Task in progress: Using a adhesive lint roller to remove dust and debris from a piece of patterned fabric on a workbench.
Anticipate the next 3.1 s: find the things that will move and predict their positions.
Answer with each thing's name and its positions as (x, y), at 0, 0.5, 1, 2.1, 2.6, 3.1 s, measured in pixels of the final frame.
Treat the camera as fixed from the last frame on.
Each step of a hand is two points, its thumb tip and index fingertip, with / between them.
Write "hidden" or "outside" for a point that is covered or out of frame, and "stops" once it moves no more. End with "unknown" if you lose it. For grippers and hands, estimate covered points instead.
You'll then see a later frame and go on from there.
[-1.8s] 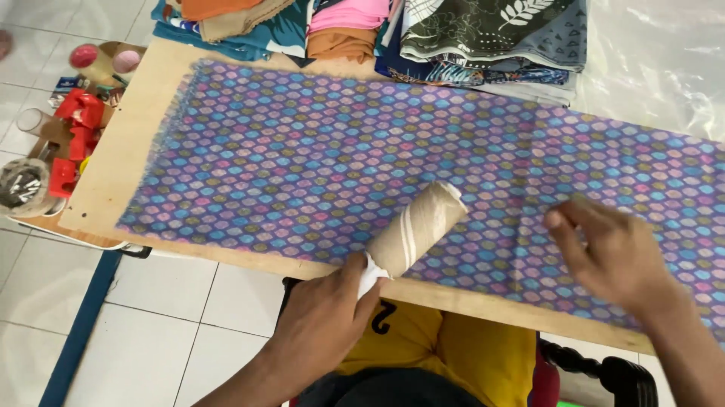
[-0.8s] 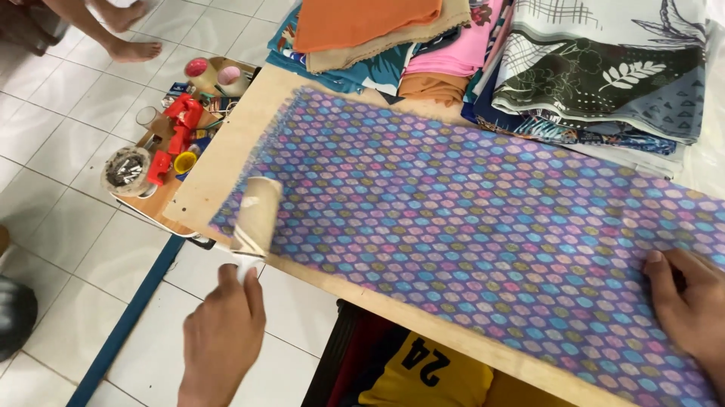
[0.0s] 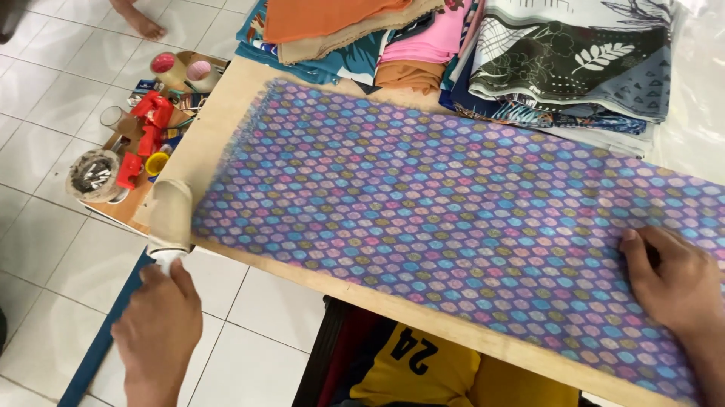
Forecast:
lint roller with white handle: (170, 224) (240, 208) (251, 176) (358, 140) (264, 133) (240, 126)
left hand: (189, 266)/(173, 286) (252, 253)/(233, 264) (264, 215)/(234, 221) (344, 174)/(321, 183) (259, 168)/(237, 176) (251, 158)/(234, 170)
right hand: (631, 234)/(631, 250) (634, 230)/(631, 249) (635, 234)/(632, 251) (638, 178)/(640, 198) stops

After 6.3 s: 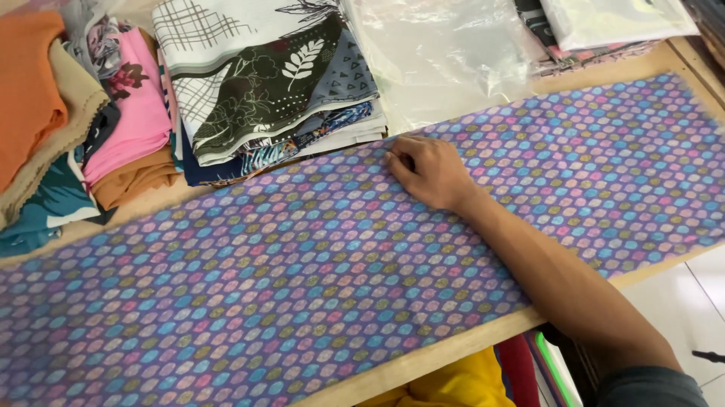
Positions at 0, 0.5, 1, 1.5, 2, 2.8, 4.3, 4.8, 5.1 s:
lint roller with white handle: hidden hidden (34, 313) (104, 265) (115, 265) (100, 267) (83, 275) (71, 270) (98, 263)

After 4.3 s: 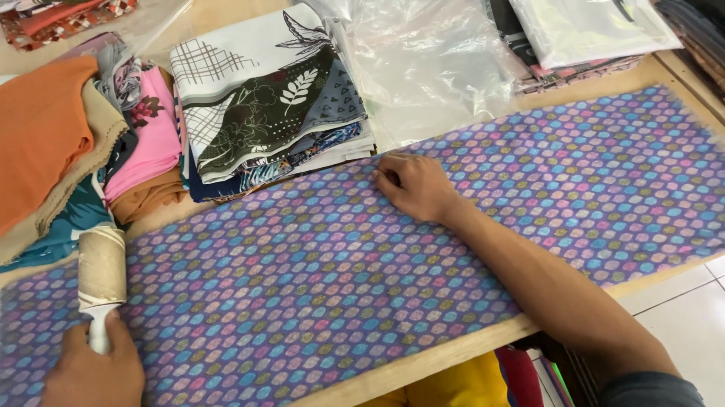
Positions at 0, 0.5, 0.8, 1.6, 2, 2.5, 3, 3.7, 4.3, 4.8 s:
lint roller with white handle: (102, 282) (91, 275) (115, 270) (129, 284) (50, 293) outside (414, 191) (671, 94) (597, 147) (620, 127)
left hand: (113, 317)/(98, 339) (108, 310)/(93, 334) (120, 311)/(106, 338) (135, 328)/(109, 340) (65, 339)/(58, 355) outside (404, 249)/(427, 231) (348, 223)/(333, 188) (372, 212)/(361, 175) (373, 212)/(365, 171)
right hand: (376, 174)/(387, 184) (377, 174)/(386, 184) (375, 175)/(384, 183) (379, 173)/(390, 178) (380, 170)/(390, 178) (369, 173)/(381, 179) (424, 287)/(411, 275) (699, 129)/(686, 164) (677, 145)/(678, 184) (704, 139)/(692, 181)

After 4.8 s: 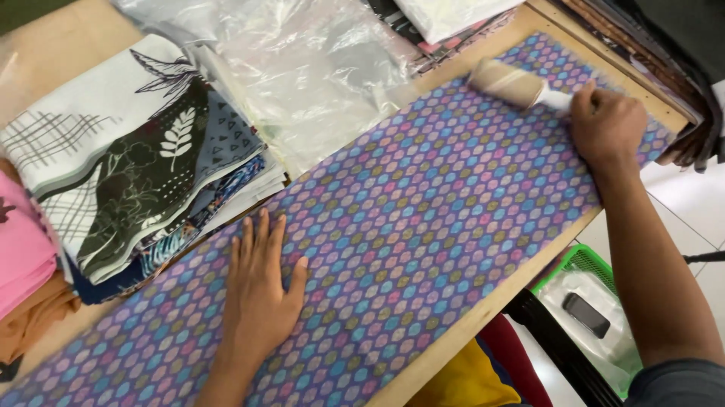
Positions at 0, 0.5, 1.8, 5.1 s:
lint roller with white handle: (517, 88) (539, 65) (535, 64) (511, 116)
left hand: (303, 259)/(281, 215) (300, 260)/(277, 217) (297, 264)/(272, 220) (291, 268)/(268, 224)
right hand: (589, 83)/(590, 125) (610, 76)/(607, 118) (578, 78)/(577, 109) (585, 88)/(581, 126)

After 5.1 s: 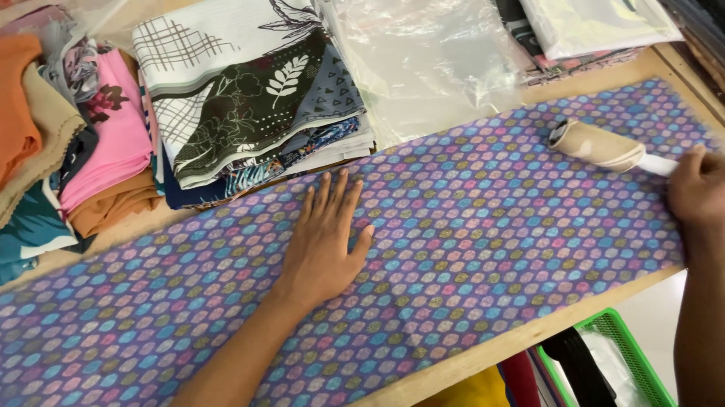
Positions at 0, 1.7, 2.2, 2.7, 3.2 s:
lint roller with white handle: (608, 150) hidden (650, 108) (626, 128) (614, 137)

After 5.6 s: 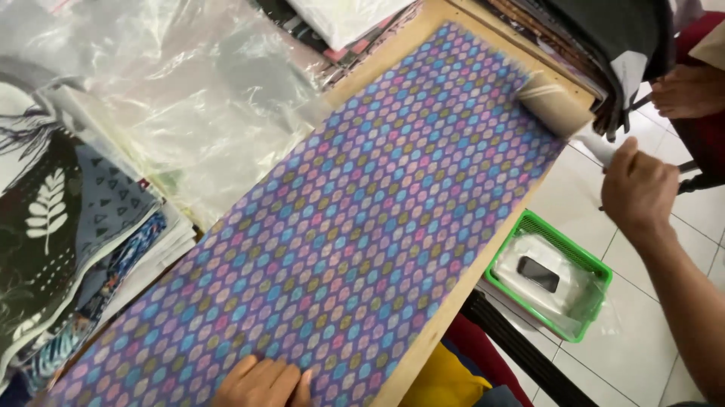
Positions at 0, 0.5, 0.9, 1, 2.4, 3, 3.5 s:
lint roller with white handle: (563, 113) (514, 131) (479, 250) (510, 189) (562, 120) (565, 107) (404, 317)
right hand: (624, 156)/(630, 146) (583, 159)/(589, 146) (563, 240)/(555, 225) (589, 197)/(583, 214) (630, 159)/(635, 142) (639, 132)/(635, 164) (466, 352)/(470, 325)

